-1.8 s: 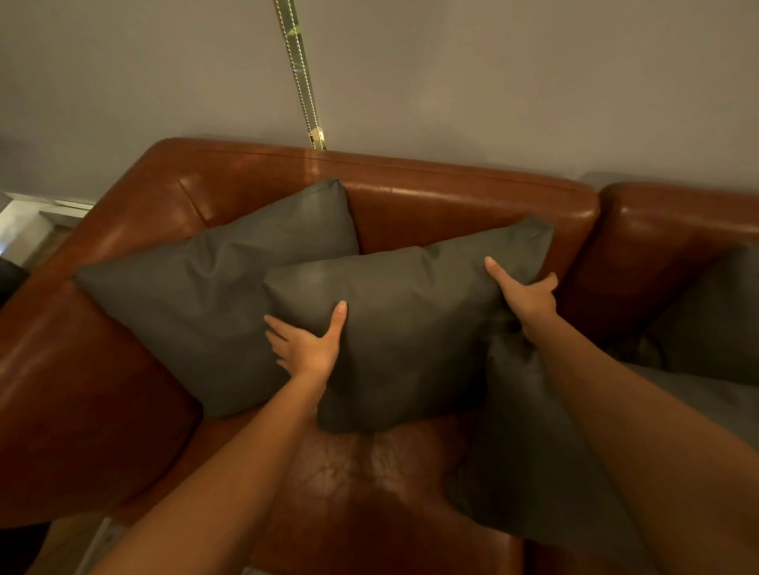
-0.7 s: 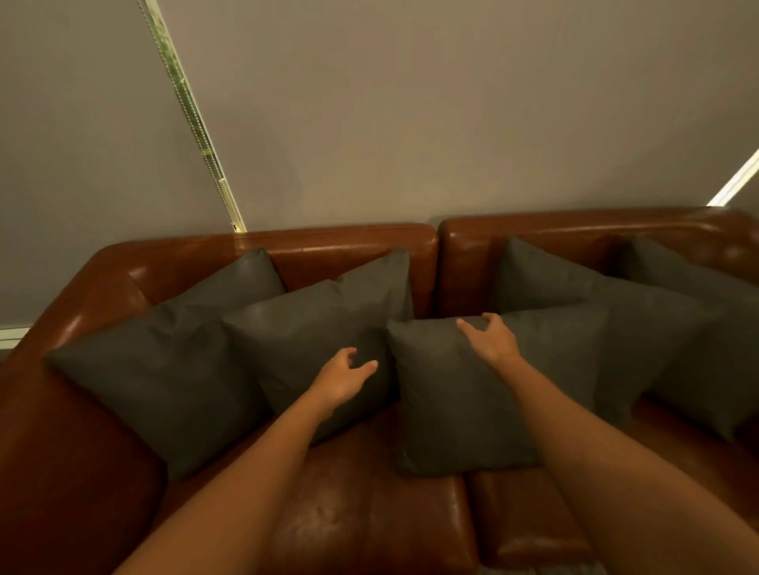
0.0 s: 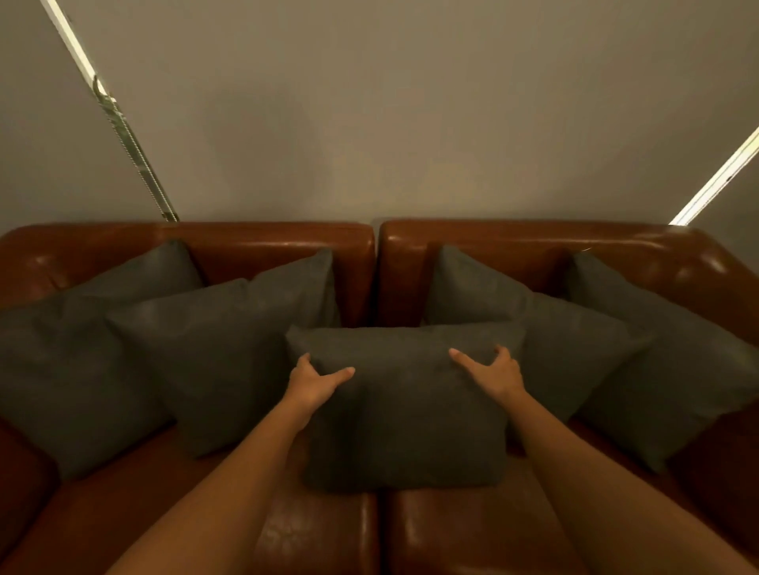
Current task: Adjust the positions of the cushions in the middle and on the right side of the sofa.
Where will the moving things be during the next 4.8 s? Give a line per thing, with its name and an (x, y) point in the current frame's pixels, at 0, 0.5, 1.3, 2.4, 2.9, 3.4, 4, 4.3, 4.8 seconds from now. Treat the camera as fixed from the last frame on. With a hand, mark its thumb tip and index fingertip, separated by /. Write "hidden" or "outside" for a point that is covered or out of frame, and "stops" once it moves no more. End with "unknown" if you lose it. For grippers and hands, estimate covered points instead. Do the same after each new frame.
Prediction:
dark gray cushion: (406, 403) (409, 397) (392, 379) (387, 391) (383, 392) (384, 392) (380, 388) stops
left hand: (355, 370)/(309, 355) (356, 366)/(297, 360) (320, 353)/(280, 343) (368, 365)/(319, 308) (384, 375)/(350, 326) (286, 375)/(275, 396) (282, 368)/(304, 371) (282, 373)/(302, 376) (283, 374)/(293, 379)
right hand: (451, 348)/(498, 345) (466, 355)/(528, 359) (456, 353)/(499, 353) (408, 335)/(449, 302) (381, 344)/(396, 322) (474, 365)/(489, 381) (467, 366)/(448, 371) (466, 369)/(459, 373) (465, 366)/(465, 370)

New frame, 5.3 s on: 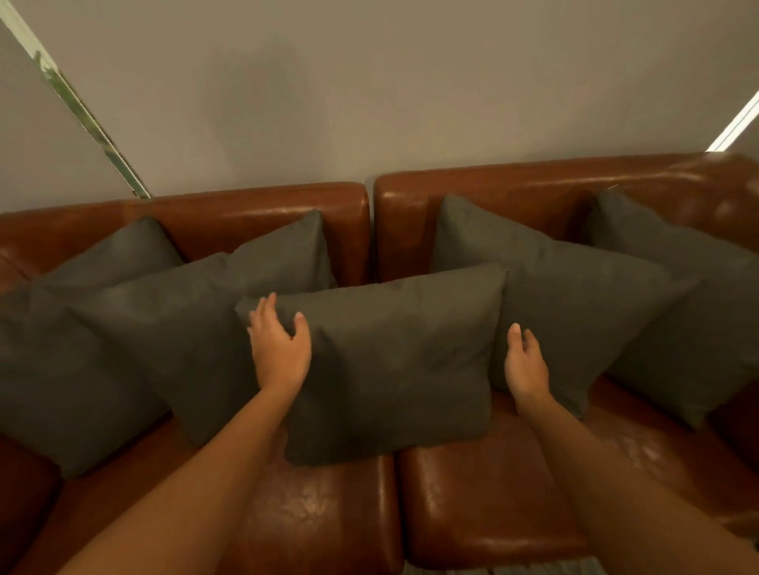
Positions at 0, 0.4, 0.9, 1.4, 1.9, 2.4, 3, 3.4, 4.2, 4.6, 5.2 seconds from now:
dark gray cushion: (551, 302) (551, 302) (551, 302) (551, 302) (551, 297) (547, 297) (543, 299) (545, 290) (535, 296) (542, 296) (534, 294)
left hand: (296, 310)/(269, 291) (366, 286)/(351, 264) (485, 241)/(458, 216) (536, 258)/(525, 211) (542, 271)/(525, 243) (541, 265)/(525, 240) (470, 213)/(426, 221) (461, 213)/(433, 218) (459, 220)/(422, 227) (478, 213)/(439, 203) (544, 227)/(505, 211)
right hand: (515, 325)/(527, 329) (541, 306)/(571, 303) (640, 291)/(674, 297) (591, 260)/(633, 228) (548, 266)/(567, 256) (551, 265)/(570, 254) (616, 287)/(642, 314) (613, 291)/(648, 305) (602, 290)/(644, 308) (618, 280)/(666, 303) (698, 262)/outside

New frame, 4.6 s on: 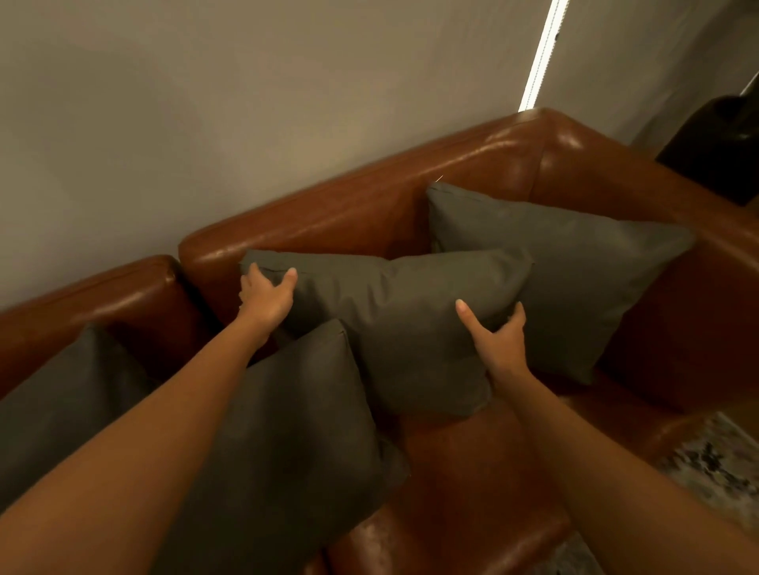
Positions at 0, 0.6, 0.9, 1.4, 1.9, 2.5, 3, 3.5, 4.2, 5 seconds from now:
dark gray cushion: (563, 273) (563, 273) (563, 273) (563, 273) (551, 267) (537, 270) (527, 266) stops
left hand: (291, 267)/(248, 263) (349, 281)/(309, 265) (373, 256)/(337, 239) (479, 221)/(441, 211) (476, 207)/(432, 205) (481, 196)/(442, 206) (464, 206)/(431, 211) (454, 207)/(427, 210) (457, 207)/(403, 201) (512, 255)/(504, 208)
right hand: (458, 301)/(516, 297) (513, 277)/(584, 279) (575, 270)/(641, 278) (617, 245)/(654, 255) (620, 242)/(655, 267) (609, 247)/(641, 264) (600, 242)/(630, 255) (592, 233)/(617, 244) (594, 234)/(657, 241) (537, 243)/(552, 214)

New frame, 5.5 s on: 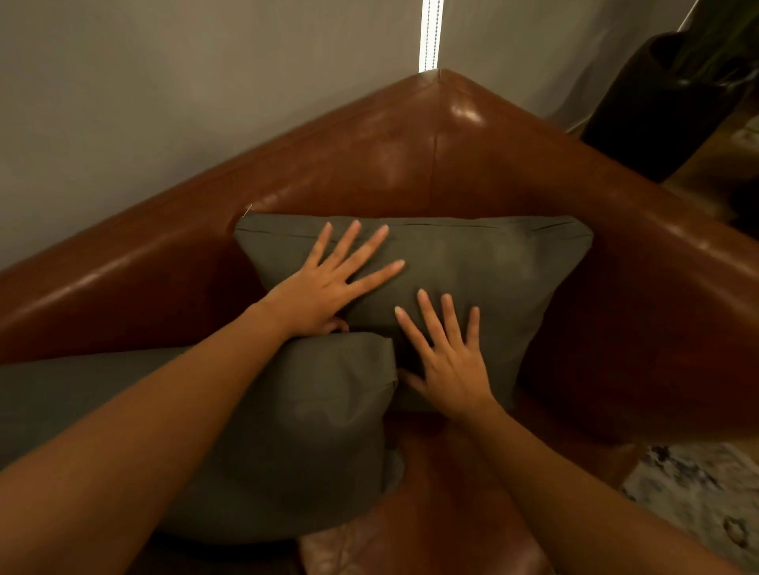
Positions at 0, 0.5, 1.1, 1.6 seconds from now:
dark gray cushion: (415, 306) (412, 288) (410, 294) (410, 299)
left hand: (338, 334)/(396, 254) (341, 302)/(388, 257) (330, 328)/(351, 234) (254, 222)/(249, 251)
right hand: (398, 371)/(406, 301) (392, 344)/(402, 269) (414, 320)/(458, 247) (523, 276)/(550, 292)

